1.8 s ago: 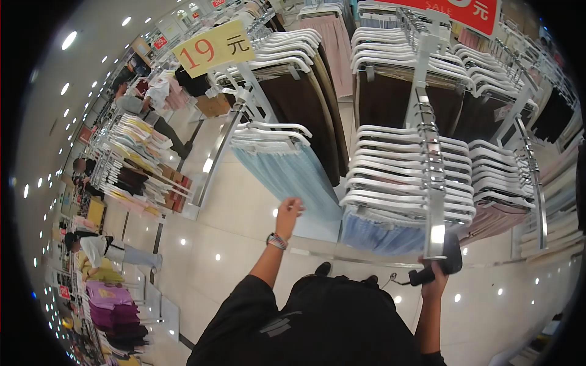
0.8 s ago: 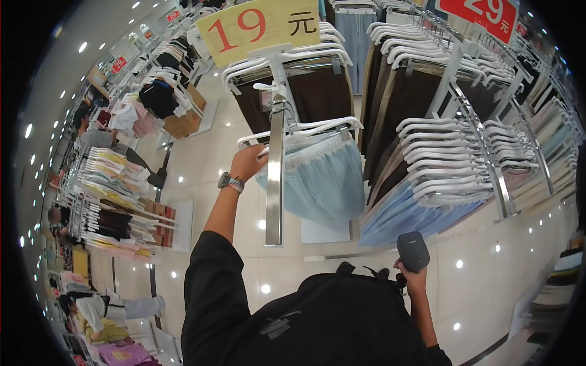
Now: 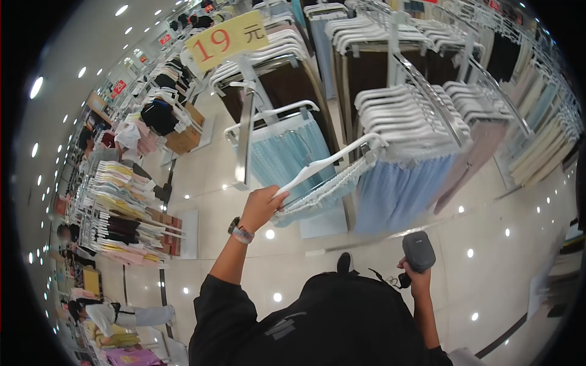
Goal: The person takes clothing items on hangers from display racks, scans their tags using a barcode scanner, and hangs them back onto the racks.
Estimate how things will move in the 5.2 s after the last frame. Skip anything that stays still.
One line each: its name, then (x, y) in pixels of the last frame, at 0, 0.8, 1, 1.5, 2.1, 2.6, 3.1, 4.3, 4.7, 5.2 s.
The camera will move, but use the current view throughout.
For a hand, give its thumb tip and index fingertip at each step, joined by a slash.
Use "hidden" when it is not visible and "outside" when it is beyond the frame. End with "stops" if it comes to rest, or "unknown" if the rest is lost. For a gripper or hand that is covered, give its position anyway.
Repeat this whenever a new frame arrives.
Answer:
black barcode scanner: (418, 253) (432, 302) (421, 310) (382, 340) (356, 351) (365, 344) (445, 328) (474, 158) (457, 149) (462, 185)
light blue pants on white hanger: (325, 188) (391, 283) (380, 291) (352, 299) (342, 297) (351, 288) (396, 287) (418, 198) (403, 184) (408, 186)
left hand: (286, 194)/(278, 202) (310, 306)/(340, 283) (299, 310)/(332, 289) (281, 312)/(308, 297) (280, 305)/(303, 298) (289, 303)/(313, 294) (351, 329)/(374, 309) (406, 159)/(410, 162) (389, 155)/(392, 154) (326, 168)/(328, 166)
right hand: (404, 264)/(405, 257) (409, 323)/(416, 296) (398, 326)/(408, 304) (369, 351)/(370, 351) (340, 363)/(341, 362) (349, 359)/(351, 358) (430, 340)/(427, 330) (470, 159)/(461, 149) (457, 148)/(442, 137) (456, 190)/(453, 184)

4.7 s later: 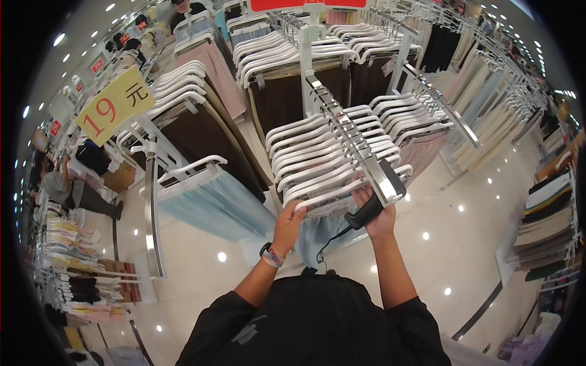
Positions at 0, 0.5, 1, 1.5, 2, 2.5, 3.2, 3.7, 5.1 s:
black barcode scanner: (386, 188) (396, 222) (313, 257) (298, 287) (315, 305) (355, 325) outside outside (296, 357)
light blue pants on white hanger: (212, 199) (212, 199) (216, 202) (220, 201) (222, 194) (247, 238) (277, 300) (305, 301) (289, 280)
left hand: (304, 208)/(309, 204) (243, 225)/(245, 221) (155, 204)/(154, 194) (157, 188)/(151, 178) (160, 192)/(157, 189) (194, 270)/(194, 264) (288, 301)/(286, 276) (318, 312)/(332, 300) (309, 267)/(323, 257)
right hand: (386, 189)/(369, 175) (389, 229)/(385, 221) (301, 266)/(300, 260) (284, 292)/(285, 287) (301, 309)/(301, 305) (339, 330)/(341, 325) outside outside outside

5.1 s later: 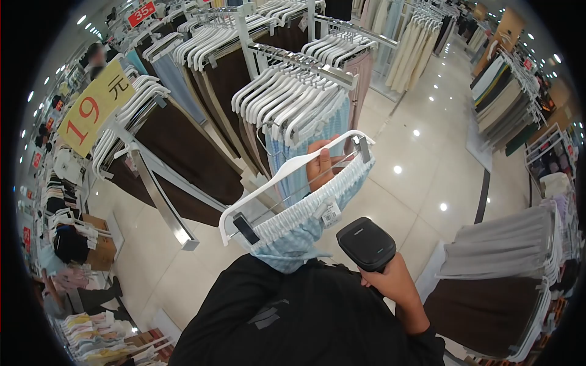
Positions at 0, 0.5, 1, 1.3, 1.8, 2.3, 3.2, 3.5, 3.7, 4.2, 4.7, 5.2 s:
black barcode scanner: (366, 244) (405, 230) (455, 185) (465, 154) (435, 118) (370, 83) (346, 75) (348, 76) (357, 77) (349, 112) (362, 120) (400, 152)
light blue pants on white hanger: (307, 221) (316, 213) (372, 204) (391, 179) (365, 152) (335, 146) (320, 136) (324, 137) (327, 136) (320, 150) stops
left hand: (324, 148)/(329, 143) (344, 144)/(349, 140) (393, 130)/(393, 126) (386, 129)/(379, 127) (362, 129)/(349, 139) (339, 113)/(335, 107) (306, 110)/(306, 96) (307, 112)/(308, 98) (310, 112)/(310, 98) (333, 134)/(326, 131) (335, 136)/(332, 133) (316, 110)/(316, 101)
right hand: (362, 269)/(365, 271) (392, 246)/(390, 244) (450, 198)/(439, 182) (463, 165)/(450, 154) (433, 125)/(421, 115) (366, 92)/(359, 81) (346, 82)/(338, 78) (348, 82)/(338, 79) (357, 84)/(346, 79) (345, 122)/(342, 115) (357, 131)/(351, 124) (393, 159)/(391, 156)

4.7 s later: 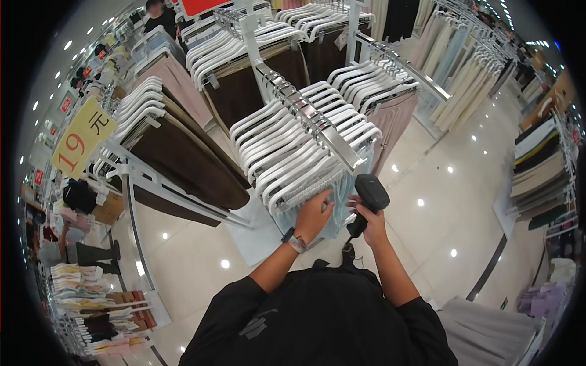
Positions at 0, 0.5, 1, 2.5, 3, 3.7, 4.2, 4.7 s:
black barcode scanner: (370, 195) (404, 236) (431, 232) (436, 161) (419, 164) (429, 173) (445, 190) (468, 199)
light blue pants on white hanger: (330, 203) (330, 203) (330, 203) (330, 203) (330, 203) (337, 198) (377, 235) (380, 242)
left hand: (332, 205)/(331, 199) (311, 178)/(314, 167) (308, 175)/(312, 165) (393, 91)/(389, 80) (358, 172)/(353, 168) (329, 185)/(327, 177) (388, 216)/(362, 204) (404, 206)/(395, 185)
right hand: (358, 207)/(356, 195) (393, 243)/(393, 237) (421, 243)/(422, 242) (432, 171)/(432, 171) (423, 172)/(423, 172) (430, 184)/(430, 185) (444, 205)/(444, 204) (474, 214)/(469, 209)

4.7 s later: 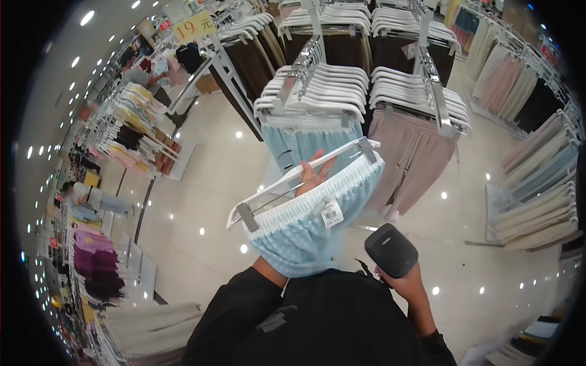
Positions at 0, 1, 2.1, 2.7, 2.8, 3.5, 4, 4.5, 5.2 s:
black barcode scanner: (391, 251) (388, 261) (299, 272) (243, 220) (249, 200) (228, 115) (226, 72) (232, 76) (233, 167)
light blue pants on white hanger: (311, 220) (325, 246) (269, 249) (239, 240) (236, 227) (233, 162) (238, 115) (236, 112) (243, 110)
left hand: (300, 164)/(319, 154) (299, 206)/(317, 184) (216, 222)/(229, 203) (183, 211)/(178, 205) (183, 202)/(178, 196) (200, 129)/(199, 122) (199, 89)/(201, 86) (207, 81)/(209, 79) (228, 129)/(231, 125)
right hand: (381, 270)/(382, 260) (390, 281)/(389, 281) (298, 290)/(298, 286) (232, 237)/(232, 225) (238, 214)/(238, 205) (220, 121)/(223, 115) (220, 76)/(225, 73) (225, 79)/(230, 77) (223, 170)/(225, 170)

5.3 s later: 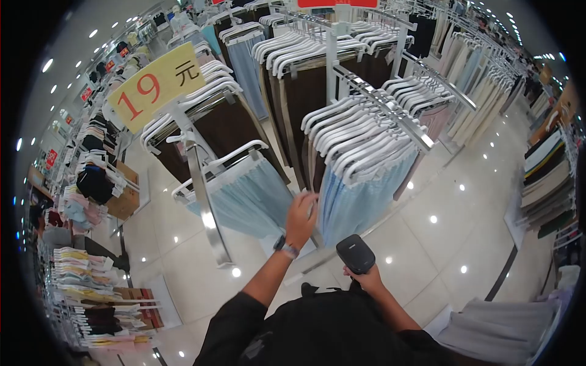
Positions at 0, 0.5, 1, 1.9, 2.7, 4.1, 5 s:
black barcode scanner: (355, 254) (439, 245) (457, 245) (436, 277) (439, 304) (486, 264) (288, 160)
light blue pants on white hanger: (375, 190) (374, 189) (396, 201) (401, 244) (407, 246) (400, 286) (258, 225)
left hand: (315, 206)/(316, 197) (381, 161)/(377, 155) (418, 182)/(416, 175) (385, 266)/(413, 242) (408, 272)/(425, 241) (397, 310)/(410, 300) (201, 210)/(201, 204)
right hand: (346, 271)/(347, 265) (429, 256)/(428, 255) (447, 254)/(446, 249) (421, 293)/(416, 277) (429, 322)/(428, 320) (475, 277)/(478, 256) (281, 175)/(279, 162)

